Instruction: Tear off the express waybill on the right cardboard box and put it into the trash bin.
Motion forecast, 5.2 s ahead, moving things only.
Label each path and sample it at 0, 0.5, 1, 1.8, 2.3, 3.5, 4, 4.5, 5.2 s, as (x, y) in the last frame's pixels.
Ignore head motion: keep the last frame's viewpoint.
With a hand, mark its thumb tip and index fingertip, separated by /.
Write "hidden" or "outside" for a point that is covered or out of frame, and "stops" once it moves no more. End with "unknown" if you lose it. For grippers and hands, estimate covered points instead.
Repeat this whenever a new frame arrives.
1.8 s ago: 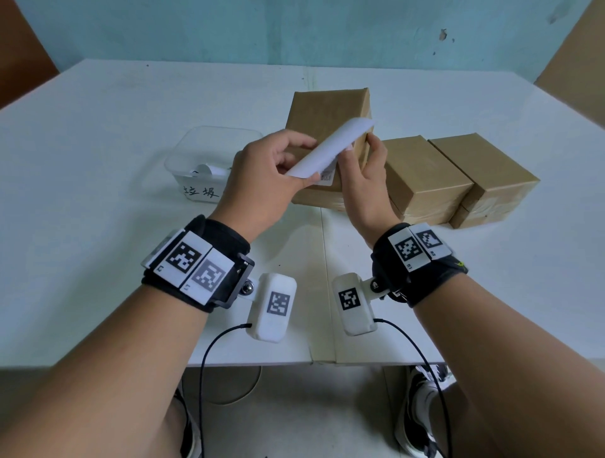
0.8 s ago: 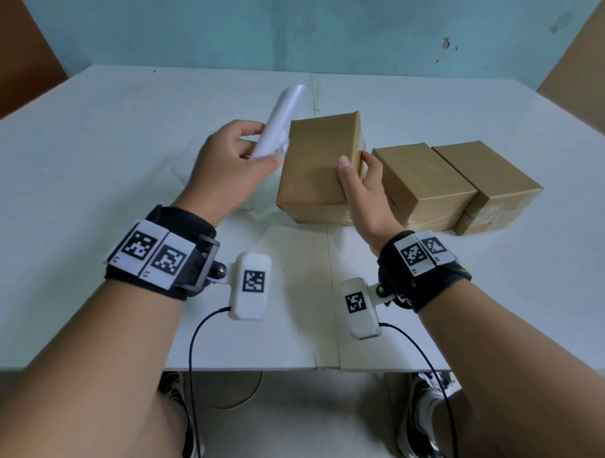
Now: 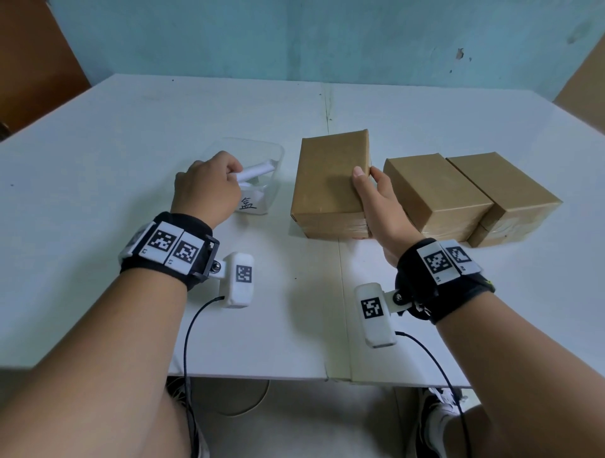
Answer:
white paper waybill: (253, 172) (273, 175) (268, 173) (250, 167) stops
brown cardboard box: (331, 184) (333, 184) (343, 183) (338, 185) (337, 186) (322, 181) (333, 175) (342, 180) (353, 183)
clear plastic trash bin: (248, 175) (260, 178) (267, 179) (267, 179) (256, 167) stops
left hand: (225, 173)/(237, 171) (247, 179)/(268, 178) (244, 182)/(270, 172) (249, 175)/(263, 176) (243, 173)/(243, 140) (325, 169)/(305, 163) (325, 179)/(306, 142) (331, 207)/(313, 146) (342, 218)/(329, 148)
right hand: (357, 166)/(373, 167) (358, 166)/(374, 168) (365, 161)/(377, 167) (361, 163)/(373, 167) (360, 164)/(369, 169) (344, 177)/(355, 168) (342, 181)/(355, 166) (347, 178)/(353, 179) (383, 157)/(377, 174)

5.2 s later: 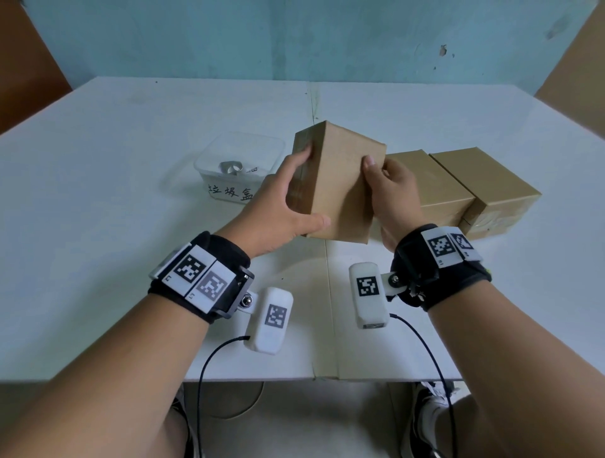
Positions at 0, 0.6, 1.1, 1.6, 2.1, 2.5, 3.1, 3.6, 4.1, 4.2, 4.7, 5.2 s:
brown cardboard box: (336, 181) (340, 182) (325, 179) (325, 177) (316, 164) (302, 171) (301, 173) (302, 171) (322, 170) (323, 165) (319, 171) (310, 167)
left hand: (325, 217)/(310, 147) (336, 222)/(318, 144) (330, 217)/(300, 142) (315, 217)/(293, 145) (306, 196)/(278, 137) (314, 171)/(278, 148) (308, 168)/(284, 159) (295, 164)/(272, 146) (304, 169)/(290, 148) (328, 191)/(297, 152) (303, 173)/(293, 149) (299, 159)/(265, 135)
right hand: (364, 155)/(360, 172) (384, 160)/(367, 183) (331, 184)/(346, 166) (325, 180)/(354, 162) (344, 154)/(339, 154) (323, 174)/(342, 152) (327, 171)/(342, 153) (327, 167)/(345, 154) (344, 159)/(352, 155) (347, 156)/(353, 153) (346, 163)/(346, 162) (310, 183)/(316, 175)

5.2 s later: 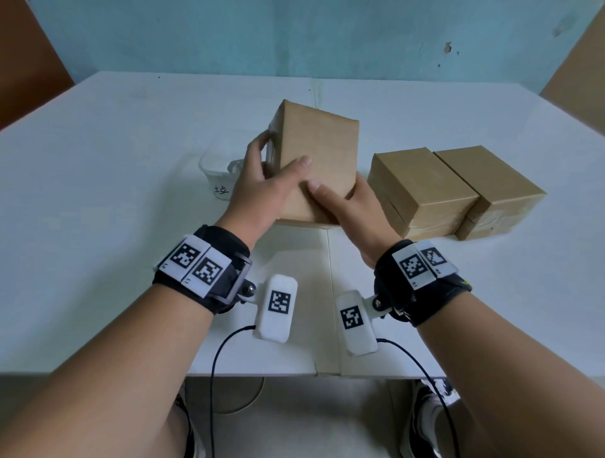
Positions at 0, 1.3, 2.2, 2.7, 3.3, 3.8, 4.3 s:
brown cardboard box: (314, 163) (312, 169) (321, 172) (333, 187) (333, 190) (330, 190) (322, 185)
left hand: (303, 155)/(269, 131) (305, 148)/(273, 132) (337, 179)/(282, 139) (344, 205)/(296, 147) (341, 208)/(295, 149) (335, 207)/(292, 150) (324, 194)/(281, 146)
right hand: (313, 180)/(320, 171) (336, 169)/(347, 199) (355, 162)/(345, 190) (351, 150)/(353, 174) (369, 156)/(365, 180) (352, 165)/(357, 174) (339, 176)/(344, 171)

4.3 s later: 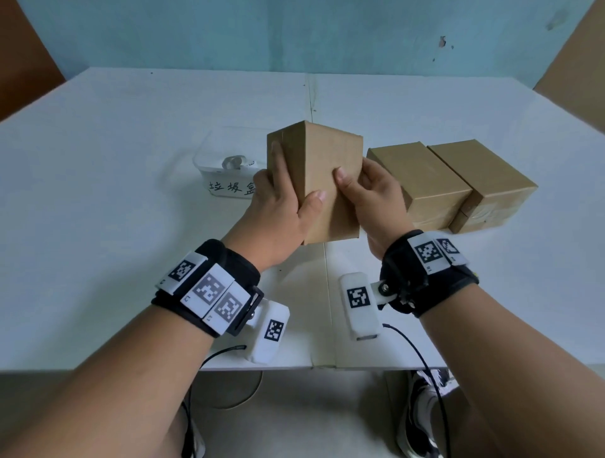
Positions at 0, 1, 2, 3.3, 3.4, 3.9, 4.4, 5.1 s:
brown cardboard box: (317, 180) (301, 167) (317, 172) (320, 166) (326, 162) (309, 165) (330, 162) (322, 174)
left hand: (318, 189)/(275, 141) (302, 149)/(268, 135) (319, 173)/(287, 142) (299, 141)/(283, 127) (321, 168)/(290, 130) (263, 128)/(273, 135) (312, 140)/(290, 121) (327, 177)/(285, 148)
right hand: (333, 171)/(338, 166) (323, 158)/(331, 153) (336, 160)/(327, 169) (340, 154)/(337, 160) (349, 150)/(342, 157) (322, 161)/(329, 159) (323, 183)/(351, 167) (360, 146)/(352, 182)

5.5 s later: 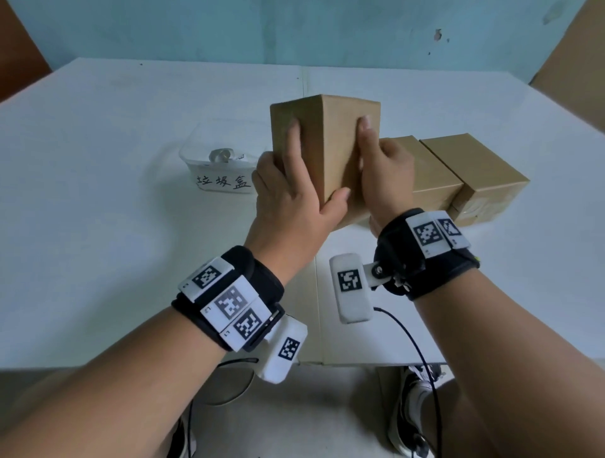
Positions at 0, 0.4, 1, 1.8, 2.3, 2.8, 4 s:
brown cardboard box: (326, 158) (319, 163) (310, 165) (308, 172) (304, 174) (327, 192) (327, 178)
brown cardboard box: (430, 175) (430, 175) (430, 175) (430, 175) (430, 175) (430, 175) (401, 169)
left hand: (345, 191)/(294, 131) (339, 195)/(289, 135) (328, 195)/(267, 127) (318, 201)/(265, 134) (294, 149)/(275, 139) (309, 169)/(284, 167) (313, 172)/(283, 152)
right hand: (360, 119)/(365, 163) (341, 124)/(354, 155) (325, 142)/(341, 157) (314, 153)/(338, 166) (320, 153)/(339, 155) (379, 138)/(374, 133) (379, 175)/(390, 168)

